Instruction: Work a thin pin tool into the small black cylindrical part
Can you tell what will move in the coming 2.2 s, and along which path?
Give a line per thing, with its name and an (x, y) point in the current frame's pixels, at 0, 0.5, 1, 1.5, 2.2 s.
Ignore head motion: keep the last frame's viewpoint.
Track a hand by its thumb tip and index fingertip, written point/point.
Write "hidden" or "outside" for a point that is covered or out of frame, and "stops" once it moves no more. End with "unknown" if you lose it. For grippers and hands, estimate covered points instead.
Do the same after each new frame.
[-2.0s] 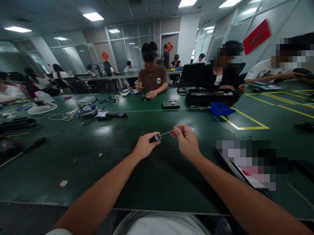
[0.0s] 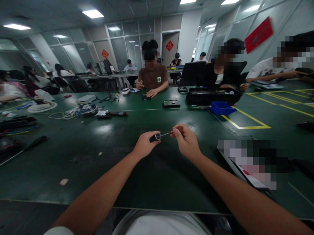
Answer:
thin pin tool with red handle: (170, 134) (170, 134) (170, 134) (172, 131) (176, 127)
small black cylindrical part: (156, 137) (156, 137) (156, 138) (154, 136) (160, 145)
left hand: (159, 141)/(161, 133) (160, 142)/(161, 133) (159, 142)/(161, 133) (158, 139)/(159, 131) (167, 149)/(165, 147)
right hand: (174, 129)/(173, 130) (174, 129)/(172, 131) (176, 127)/(171, 127) (180, 124)/(177, 129) (185, 122)/(181, 124)

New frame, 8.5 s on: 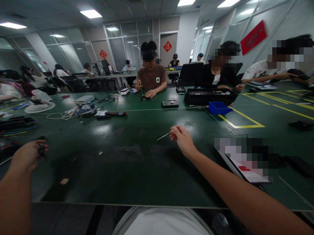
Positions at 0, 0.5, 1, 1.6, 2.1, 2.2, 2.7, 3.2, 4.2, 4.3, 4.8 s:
small black cylindrical part: hidden (141, 132) (153, 138) stops

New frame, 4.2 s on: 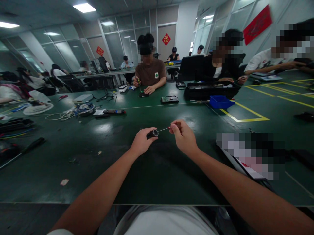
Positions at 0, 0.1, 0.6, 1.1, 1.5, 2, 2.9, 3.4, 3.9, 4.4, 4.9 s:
small black cylindrical part: (153, 134) (152, 134) (153, 134) (153, 134) (153, 134) (153, 134) (153, 135) (146, 131) (155, 148) (154, 146) (134, 126)
left hand: (156, 138)/(157, 129) (156, 138)/(157, 129) (156, 138)/(157, 129) (156, 138)/(158, 129) (156, 138)/(157, 130) (156, 139)/(157, 130) (156, 139)/(157, 130) (148, 127)/(148, 125) (161, 152)/(163, 148) (160, 151)/(159, 147) (140, 123)/(141, 125)

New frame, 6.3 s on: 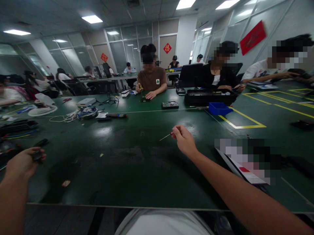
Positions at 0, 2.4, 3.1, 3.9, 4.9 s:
small black cylindrical part: hidden (64, 143) (150, 137) (152, 137) (153, 138)

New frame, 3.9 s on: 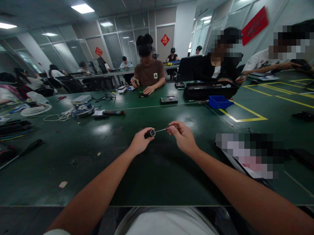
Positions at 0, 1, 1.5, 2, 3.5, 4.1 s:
right hand: (170, 126)/(168, 126) (170, 125)/(168, 130) (172, 125)/(169, 126) (176, 121)/(174, 125) stops

